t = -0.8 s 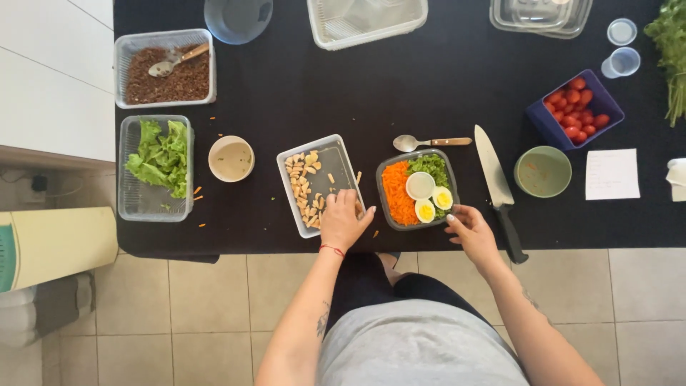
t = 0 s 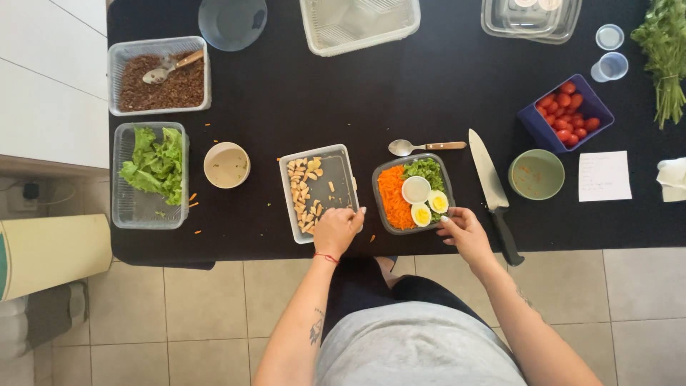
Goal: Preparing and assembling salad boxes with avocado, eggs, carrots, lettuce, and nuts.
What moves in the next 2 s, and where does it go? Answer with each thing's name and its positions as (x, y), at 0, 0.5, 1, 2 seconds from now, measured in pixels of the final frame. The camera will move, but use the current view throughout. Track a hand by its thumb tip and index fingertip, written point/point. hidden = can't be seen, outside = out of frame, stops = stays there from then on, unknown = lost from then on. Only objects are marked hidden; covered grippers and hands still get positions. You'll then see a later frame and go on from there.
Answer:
left hand: (363, 213)/(353, 223) (359, 178)/(371, 204) (392, 189)/(409, 205) (387, 210)/(392, 194)
right hand: (444, 217)/(449, 210) (470, 220)/(474, 213) (400, 225)/(405, 213) (404, 229)/(401, 214)

